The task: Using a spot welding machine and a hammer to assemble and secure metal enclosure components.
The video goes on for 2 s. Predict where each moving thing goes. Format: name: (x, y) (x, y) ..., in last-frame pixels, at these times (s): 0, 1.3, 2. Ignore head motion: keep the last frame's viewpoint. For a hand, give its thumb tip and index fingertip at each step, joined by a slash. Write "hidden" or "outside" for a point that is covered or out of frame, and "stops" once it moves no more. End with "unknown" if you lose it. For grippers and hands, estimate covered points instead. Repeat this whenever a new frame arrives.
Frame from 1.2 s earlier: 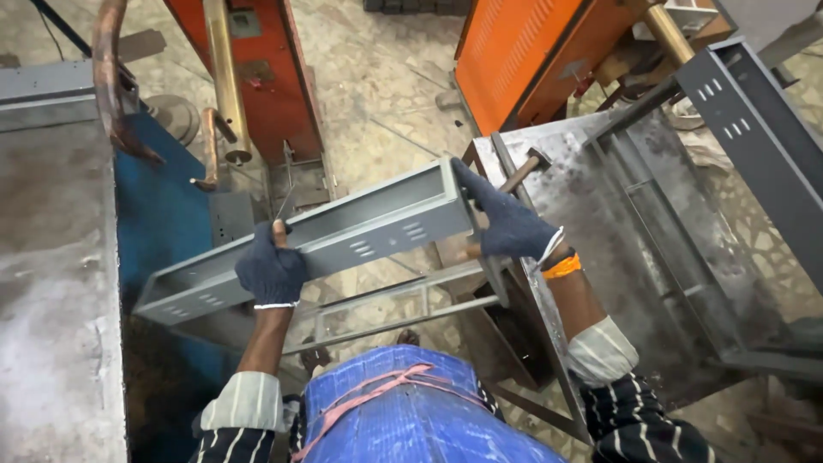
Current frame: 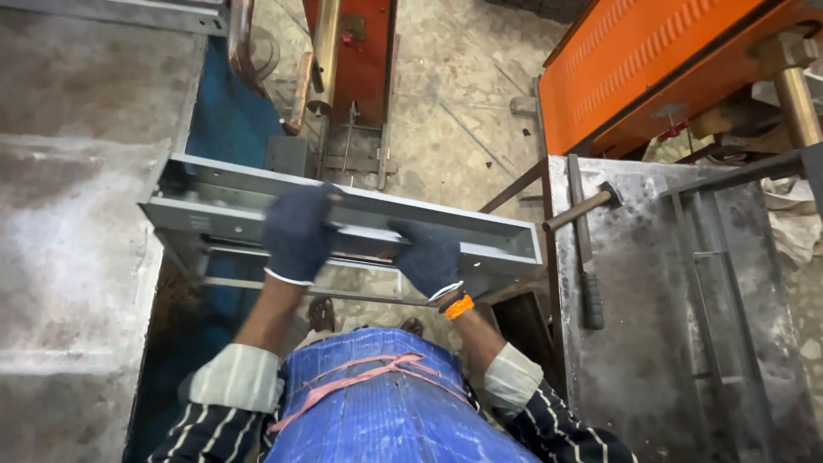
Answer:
flat grey metal panel with holes: hidden (264, 313) (219, 225)
small grey metal strip: hidden (278, 204) (225, 129)
left hand: (337, 204)/(335, 193) (259, 212)/(262, 241) (198, 130)/(216, 159)
right hand: (378, 253)/(391, 220) (367, 269)/(365, 241) (259, 217)/(298, 127)

